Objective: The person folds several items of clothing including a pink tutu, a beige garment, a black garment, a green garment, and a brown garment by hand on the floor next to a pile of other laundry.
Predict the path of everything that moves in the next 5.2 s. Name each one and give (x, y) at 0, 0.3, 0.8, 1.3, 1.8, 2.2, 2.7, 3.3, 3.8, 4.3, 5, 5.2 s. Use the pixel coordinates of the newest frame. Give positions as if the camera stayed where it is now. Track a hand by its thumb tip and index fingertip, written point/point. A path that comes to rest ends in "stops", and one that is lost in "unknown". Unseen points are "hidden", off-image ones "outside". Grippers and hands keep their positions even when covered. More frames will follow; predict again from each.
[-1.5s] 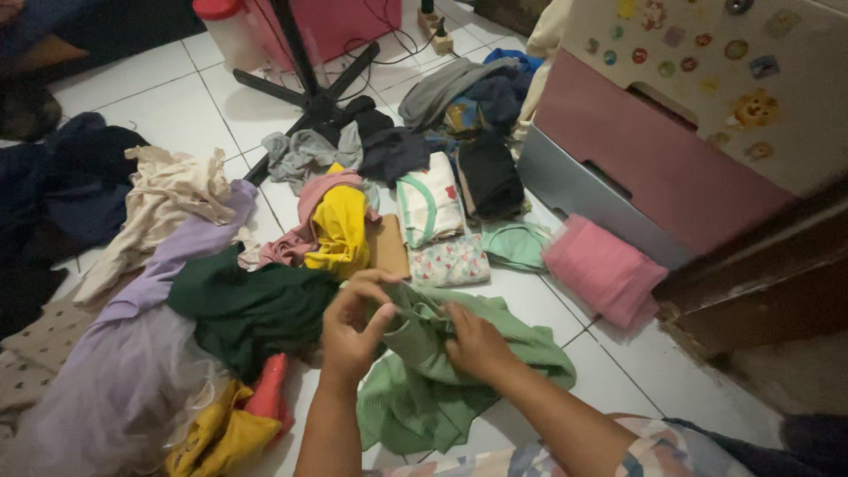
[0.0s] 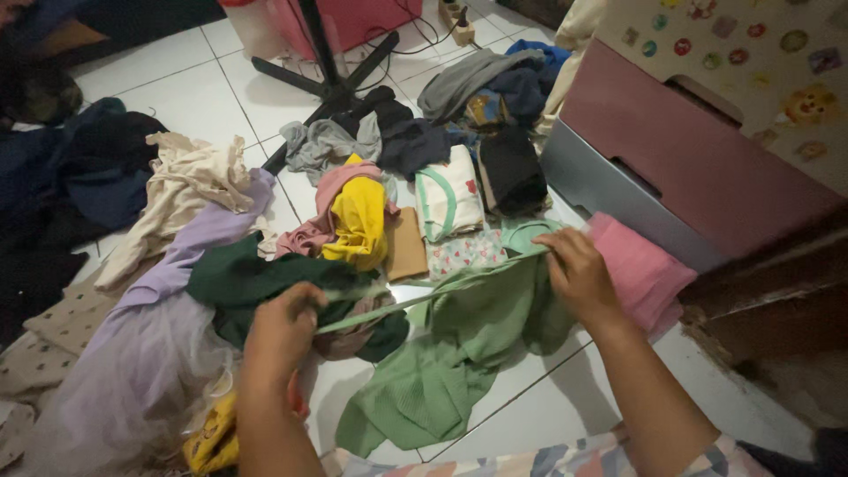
light green ribbed garment: (450, 347) (448, 345) (468, 348) (415, 351) (404, 339) hidden hidden hidden outside (452, 379) (447, 352) (447, 355)
left hand: (303, 311)/(313, 303) (340, 334)/(336, 303) (447, 325)/(445, 304) (223, 292)/(241, 260) unknown
right hand: (549, 253)/(538, 239) (543, 250)/(532, 244) (519, 275)/(503, 259) (641, 292)/(611, 265) outside unknown

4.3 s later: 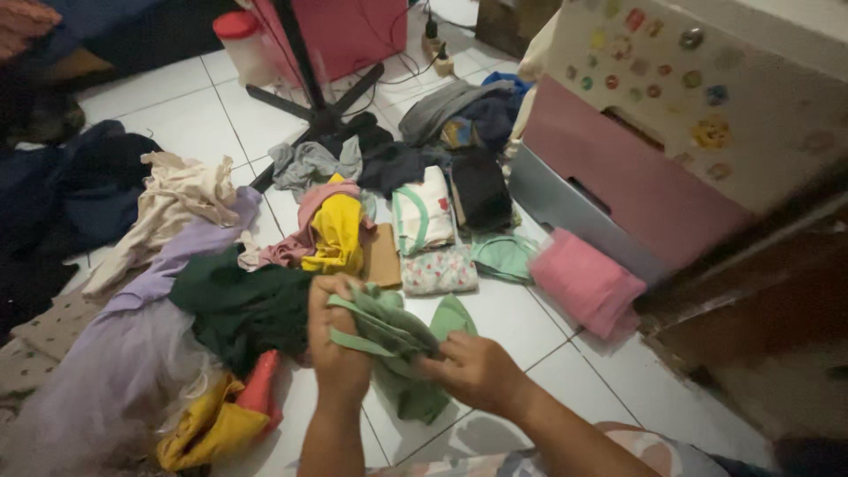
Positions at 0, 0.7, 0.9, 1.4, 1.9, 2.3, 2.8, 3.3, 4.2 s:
light green ribbed garment: (404, 347) (403, 329) (405, 333) (396, 324) (407, 330) (400, 238) (328, 130) (297, 52) (550, 351)
left hand: (340, 301)/(346, 304) (363, 289)/(369, 292) (363, 290)/(369, 293) (297, 282)/(302, 279) (267, 279)/(274, 276) outside outside (141, 271)/(155, 215) (619, 461)/(636, 442)
right hand: (437, 377)/(424, 360) (426, 349)/(423, 338) (431, 352)/(427, 338) (454, 360)/(468, 343) (512, 400)/(532, 386) (531, 238)/(545, 220) outside (485, 222)/(478, 218) (664, 269)/(657, 268)

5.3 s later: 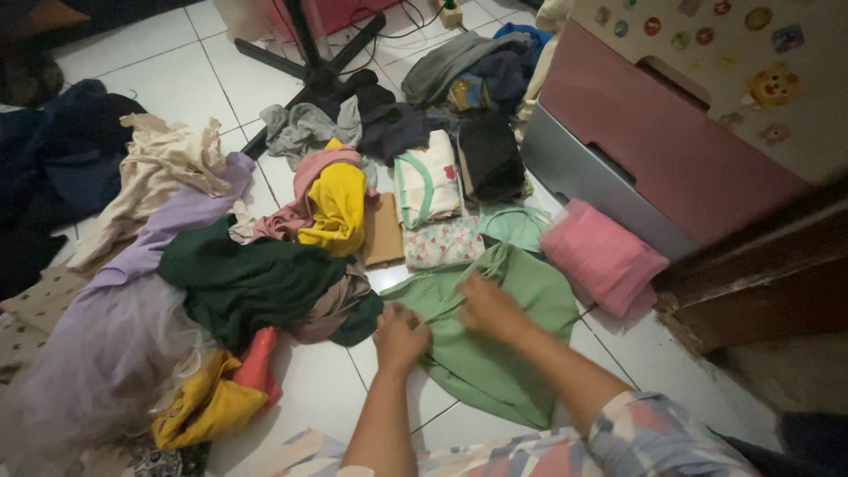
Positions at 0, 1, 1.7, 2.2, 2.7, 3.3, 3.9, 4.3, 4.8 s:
light green ribbed garment: (490, 331) (504, 322) (457, 339) (451, 343) (473, 356) (437, 344) (452, 344) (452, 358) (461, 350)
left hand: (424, 329)/(415, 318) (409, 313)/(388, 291) (388, 320)/(386, 325) (420, 335)/(404, 323) (440, 356)/(432, 346) (370, 366)/(366, 350) (396, 307)/(381, 281) (460, 305)/(482, 272) (440, 297)/(440, 285)
right hand: (466, 312)/(463, 285) (463, 364)/(450, 337) (491, 301)/(476, 288) (462, 320)/(459, 300) (496, 297)/(499, 271) (413, 279)/(420, 271) (503, 292)/(518, 258) (514, 314)/(516, 300) (533, 297)/(529, 287)

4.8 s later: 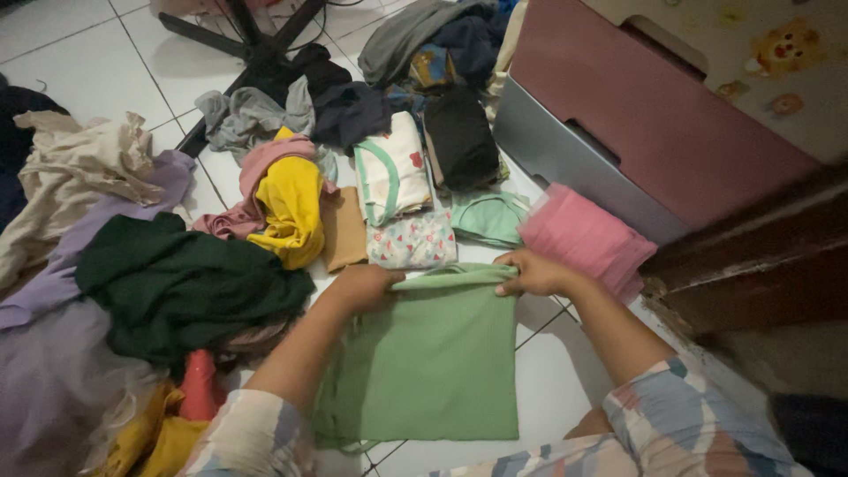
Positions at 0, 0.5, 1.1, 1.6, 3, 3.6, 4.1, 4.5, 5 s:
light green ribbed garment: (424, 358) (469, 282) (440, 343) (438, 323) (421, 322) (406, 332) (397, 330) stops
left hand: (399, 302)/(398, 287) (395, 320)/(407, 305) (428, 397)/(423, 381) (387, 307)/(374, 308) (381, 380)/(395, 335) (430, 392)/(419, 353) (403, 329)/(406, 323) (414, 340)/(411, 318) (419, 330)/(417, 317)
right hand: (497, 294)/(492, 282) (575, 301)/(557, 288) (524, 331)/(515, 313) (503, 264)/(502, 257) (483, 300)/(489, 263) (483, 308)/(477, 265) (420, 357)/(408, 331) (420, 351)/(417, 336) (430, 331)/(456, 311)

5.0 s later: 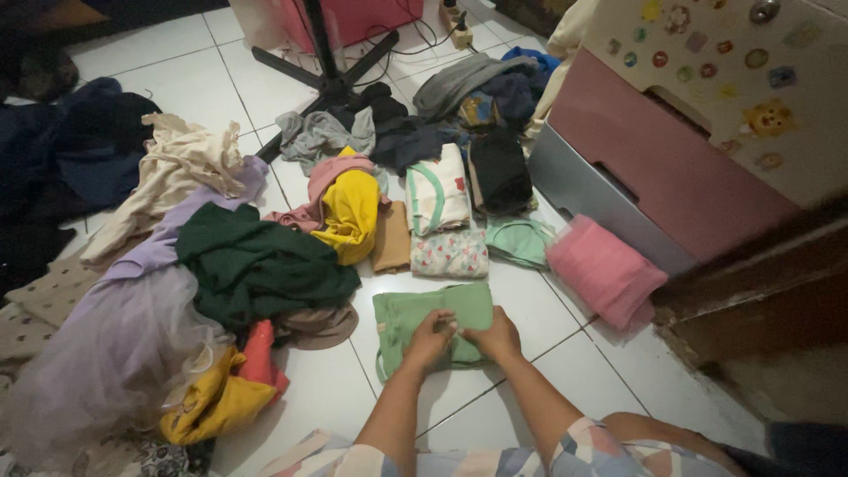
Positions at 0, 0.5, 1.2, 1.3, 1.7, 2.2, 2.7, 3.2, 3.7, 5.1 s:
light green ribbed garment: (433, 326) (431, 325) (430, 329) (429, 329) (428, 326) (417, 329) (450, 327) (446, 330) (442, 331) (405, 323)
left hand: (454, 326)/(453, 315) (455, 329)/(455, 320) (444, 336)/(444, 322) (445, 342)/(440, 319) (425, 316)/(430, 314) (412, 310)/(433, 305) (468, 327)/(452, 313) (467, 336)/(457, 318) (467, 342)/(455, 315) (400, 314)/(382, 320)
right hand: (464, 329)/(487, 315) (464, 321)/(486, 306) (471, 321)/(482, 312) (472, 319)/(482, 309) (440, 319)/(454, 291) (427, 316)/(445, 297) (488, 307)/(503, 286) (486, 314)/(491, 291) (477, 322)/(492, 296) (408, 360)/(407, 315)

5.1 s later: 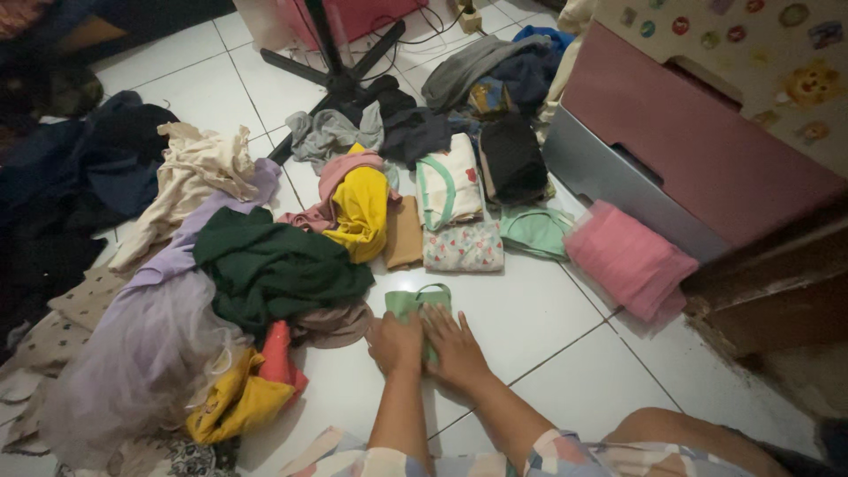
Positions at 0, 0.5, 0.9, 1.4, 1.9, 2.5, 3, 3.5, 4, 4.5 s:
light green ribbed garment: (419, 322) (411, 323) (400, 232) (398, 208) (393, 205) (395, 215) stops
taupe brown garment: (331, 325) (331, 325) (331, 325) (331, 325) (331, 325) (358, 318) (391, 258) (507, 222) (518, 294) (475, 312)
left hand: (414, 313)/(396, 319) (403, 299)/(390, 317) (380, 221)/(373, 218) (382, 212)/(351, 192) (375, 213)/(350, 194) (319, 252)/(290, 225) (231, 238)/(229, 241) (412, 274)/(412, 239) (410, 313)/(410, 318) (351, 280)/(363, 280)
right hand: (423, 359)/(420, 314) (417, 330)/(421, 305) (396, 238)/(399, 216) (399, 207)/(401, 188) (380, 215)/(384, 188) (355, 295)/(364, 288) (415, 243)/(416, 248) (594, 182)/(600, 203) (677, 252)/(679, 248) (632, 262)/(628, 248)

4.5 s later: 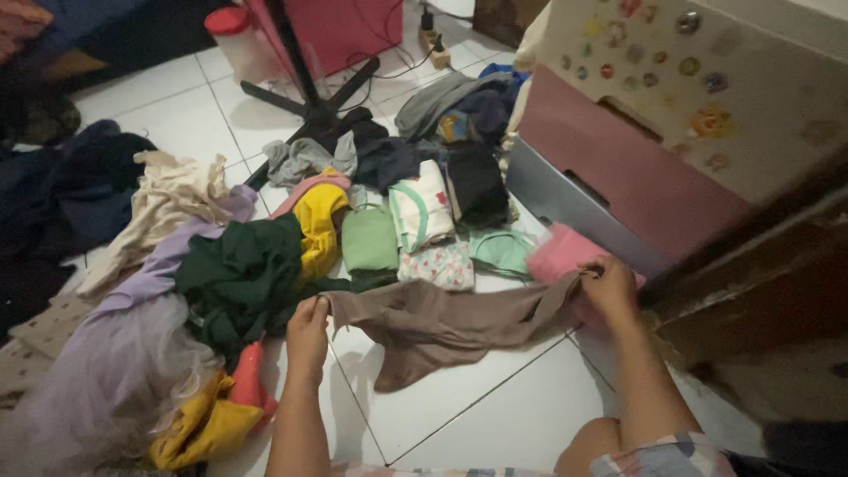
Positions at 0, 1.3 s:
taupe brown garment: (444, 325) (424, 321)
left hand: (323, 297)/(336, 297) (346, 296)/(366, 291)
right hand: (585, 272)/(581, 260) (474, 260)/(457, 280)

